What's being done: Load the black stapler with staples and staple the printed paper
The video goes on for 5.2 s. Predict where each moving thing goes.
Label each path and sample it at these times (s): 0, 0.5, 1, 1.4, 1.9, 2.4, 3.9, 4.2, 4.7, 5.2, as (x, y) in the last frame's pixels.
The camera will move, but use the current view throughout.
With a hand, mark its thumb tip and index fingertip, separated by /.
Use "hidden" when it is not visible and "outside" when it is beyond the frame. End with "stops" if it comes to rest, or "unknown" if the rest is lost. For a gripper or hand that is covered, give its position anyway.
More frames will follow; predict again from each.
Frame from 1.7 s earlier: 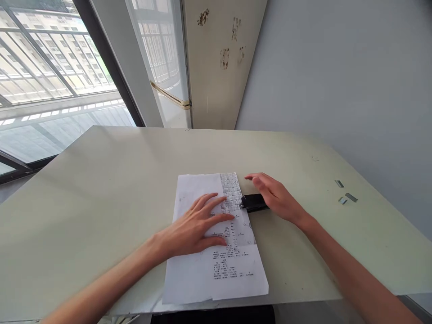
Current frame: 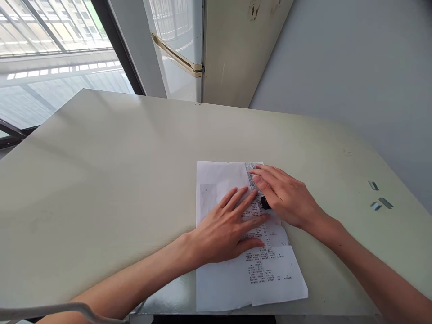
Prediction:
black stapler: (270, 202) (289, 195) (274, 200) (275, 199) (280, 191) (281, 189) (315, 168) (329, 167) (266, 183) (251, 185)
printed paper: (244, 232) (243, 231) (236, 227) (195, 214) (188, 205) (188, 188) (308, 193) (327, 195) stops
left hand: (265, 246)/(272, 218) (263, 243)/(270, 215) (254, 239)/(262, 216) (211, 219)/(225, 201) (170, 193)/(171, 165) (171, 173)/(172, 153) (294, 183)/(296, 164) (297, 174)/(303, 165) (203, 147)/(202, 154) (200, 152)/(201, 162)
right hand: (257, 179)/(248, 175) (253, 185)/(242, 169) (271, 177)/(256, 170) (279, 200)/(274, 190) (281, 195)/(281, 184) (282, 193)/(281, 185) (320, 174)/(317, 168) (333, 172)/(331, 165) (266, 185)/(261, 177) (270, 173)/(256, 171)

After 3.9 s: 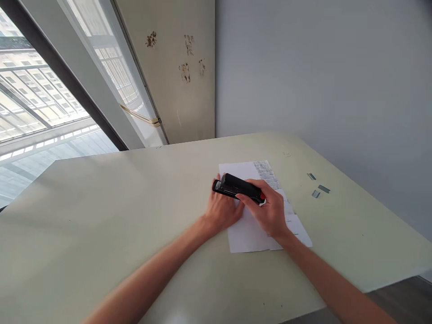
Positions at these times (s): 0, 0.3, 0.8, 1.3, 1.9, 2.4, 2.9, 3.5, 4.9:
black stapler: (238, 188) (248, 184) (205, 211) (199, 214) (198, 214) (199, 215) (199, 215) (198, 216) (201, 215)
printed paper: (260, 205) (273, 203) stops
left hand: (244, 200)/(243, 183) (242, 192)/(247, 183) (151, 194)/(158, 197) (149, 198)/(157, 205) (171, 223)/(174, 215) (172, 226)/(180, 219) (169, 226)/(176, 222) (166, 222)/(168, 220) (166, 235)/(167, 236)
right hand: (240, 193)/(242, 187) (249, 188)/(252, 181) (203, 213)/(204, 206) (209, 200)/(204, 200) (205, 210)/(203, 205) (202, 219)/(201, 210) (201, 219)/(201, 210) (202, 220)/(201, 208) (229, 195)/(224, 188)

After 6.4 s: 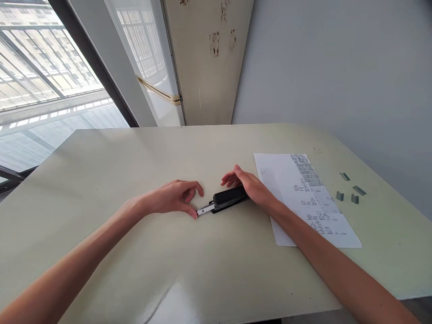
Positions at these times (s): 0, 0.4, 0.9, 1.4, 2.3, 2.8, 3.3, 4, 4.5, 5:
left hand: (202, 217)/(200, 200) (202, 219)/(200, 199) (201, 219)/(199, 200) (203, 217)/(198, 200) (208, 220)/(198, 216) (210, 215)/(191, 217) (207, 218)/(194, 222) (211, 220)/(208, 214) (220, 214)/(206, 209) (219, 213)/(204, 210)
right hand: (235, 164)/(223, 182) (224, 211)/(225, 200) (224, 209)/(226, 199) (243, 170)/(228, 185) (228, 211)/(228, 202) (226, 210)/(234, 205) stops

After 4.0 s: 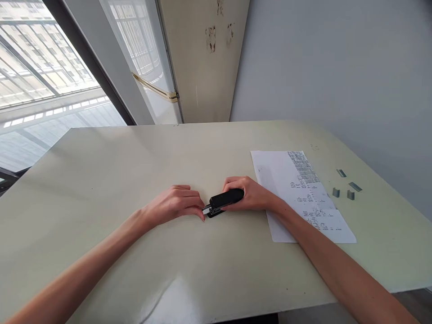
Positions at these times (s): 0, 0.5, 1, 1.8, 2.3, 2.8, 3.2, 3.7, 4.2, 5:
black stapler: (225, 201) (226, 200) (226, 201) (226, 199) (228, 196) (230, 195) (227, 196) (229, 191) (225, 194) (226, 198)
left hand: (207, 218)/(204, 212) (215, 212)/(202, 208) (215, 212)/(200, 208) (196, 215)/(188, 219) (194, 205)/(184, 213) (195, 202)/(183, 210) (198, 203)/(186, 210) (193, 200)/(181, 207) (202, 205)/(189, 212) (214, 211)/(198, 215)
right hand: (223, 211)/(229, 204) (223, 210)/(229, 204) (224, 210)/(228, 203) (223, 209)/(229, 203) (222, 204)/(229, 198) (223, 203)/(230, 198) (219, 204)/(229, 200) (223, 201)/(228, 193) (223, 202)/(224, 189) (224, 206)/(226, 193)

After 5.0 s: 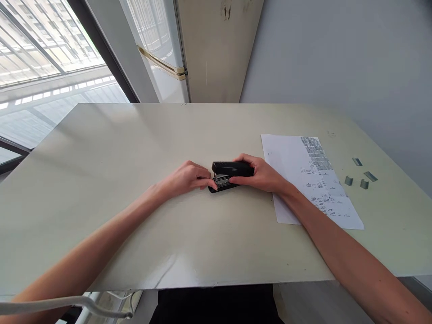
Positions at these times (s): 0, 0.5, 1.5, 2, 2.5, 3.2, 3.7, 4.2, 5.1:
black stapler: (232, 175) (228, 177) (181, 139) (174, 119) stops
printed paper: (305, 177) (305, 177) (305, 177) (305, 177) (296, 176) (286, 176) stops
bunch of staple strips: (360, 176) (360, 176) (360, 176) (360, 176) (360, 176) (360, 176) (350, 168) (344, 174) (350, 178)
left hand: (219, 187)/(202, 191) (191, 190)/(188, 189) (149, 185)/(156, 192) (147, 189)/(146, 199) (149, 181)/(150, 188) (152, 170)/(149, 176) (153, 171)/(149, 175) (145, 176)/(144, 177) (140, 187)/(140, 184)
right hand: (229, 182)/(231, 171) (228, 185)/(230, 173) (180, 144)/(189, 141) (179, 143)/(178, 123) (303, 217)/(304, 192) (349, 183)/(375, 159) (342, 164)/(336, 159) (339, 174)/(342, 164) (343, 179)/(344, 171)

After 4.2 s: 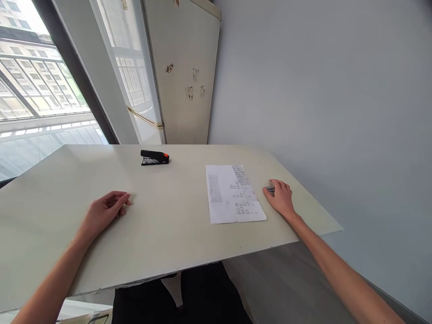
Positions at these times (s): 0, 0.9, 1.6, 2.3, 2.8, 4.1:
bunch of staple strips: (271, 189) (274, 191) (275, 204) (277, 210) (277, 211) (182, 247)
left hand: (131, 196)/(129, 200) (127, 204)/(125, 205) (128, 206)/(127, 207) (129, 206)/(128, 207) (129, 207)/(128, 207) (175, 222)/(196, 228)
right hand: (265, 188)/(267, 182) (268, 191)/(270, 187) (269, 204)/(268, 203) (271, 210)/(272, 208) (272, 212)/(273, 205) (177, 264)/(172, 251)

